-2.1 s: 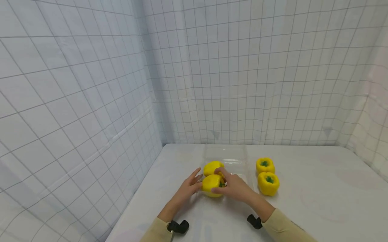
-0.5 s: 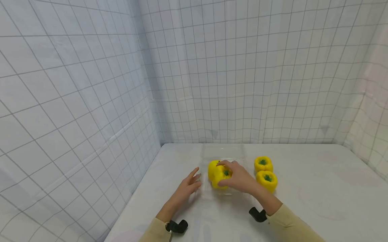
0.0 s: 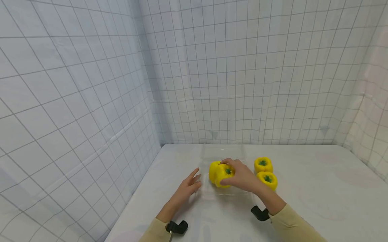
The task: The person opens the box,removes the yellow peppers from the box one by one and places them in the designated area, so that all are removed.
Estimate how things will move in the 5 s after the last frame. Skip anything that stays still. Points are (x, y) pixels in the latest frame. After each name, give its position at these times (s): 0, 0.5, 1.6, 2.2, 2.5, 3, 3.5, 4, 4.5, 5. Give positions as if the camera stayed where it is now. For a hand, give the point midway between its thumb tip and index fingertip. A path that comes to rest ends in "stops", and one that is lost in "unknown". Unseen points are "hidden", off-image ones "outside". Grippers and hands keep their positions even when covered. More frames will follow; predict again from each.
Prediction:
yellow bell pepper: (225, 175) (227, 172) (241, 164) (250, 160) (254, 158) (260, 154) (267, 151) (272, 150) (279, 150) (281, 153)
yellow bell pepper: (214, 171) (214, 173) (227, 178) stops
right hand: (214, 174) (217, 170) (231, 162) (242, 157) (245, 155) (251, 151) (258, 148) (263, 146) (269, 147) (271, 149)

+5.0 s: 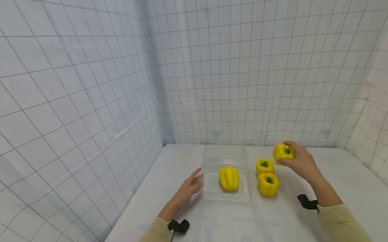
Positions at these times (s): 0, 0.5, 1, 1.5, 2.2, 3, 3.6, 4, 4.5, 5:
yellow bell pepper: (284, 155) (283, 160) (283, 165) (282, 168) stops
right hand: (274, 151) (273, 156) (273, 162) (271, 165) (272, 165) (273, 159) (268, 156) (262, 157) (253, 159) (243, 161)

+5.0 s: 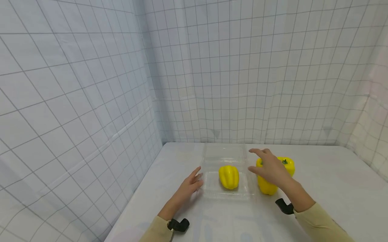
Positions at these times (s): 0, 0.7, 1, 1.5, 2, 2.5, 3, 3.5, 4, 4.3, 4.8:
yellow bell pepper: (229, 177) (229, 177) (229, 177) (229, 177) (227, 178) (226, 179) (226, 178) (228, 174) (231, 170) (234, 169) (240, 167)
right hand: (243, 159) (228, 164) (223, 167) (219, 170) (217, 174) (217, 176) (218, 174) (220, 171) (225, 168) (228, 167) (234, 167)

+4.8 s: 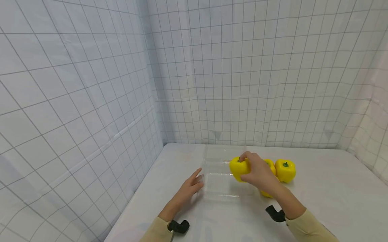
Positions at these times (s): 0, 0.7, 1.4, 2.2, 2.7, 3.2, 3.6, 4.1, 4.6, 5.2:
yellow bell pepper: (240, 169) (251, 164) (265, 162) (279, 166) (287, 172) (294, 179) (293, 183) (291, 186) stops
right hand: (235, 169) (246, 165) (261, 164) (275, 170) (284, 174) (289, 181) (289, 184) (288, 188) stops

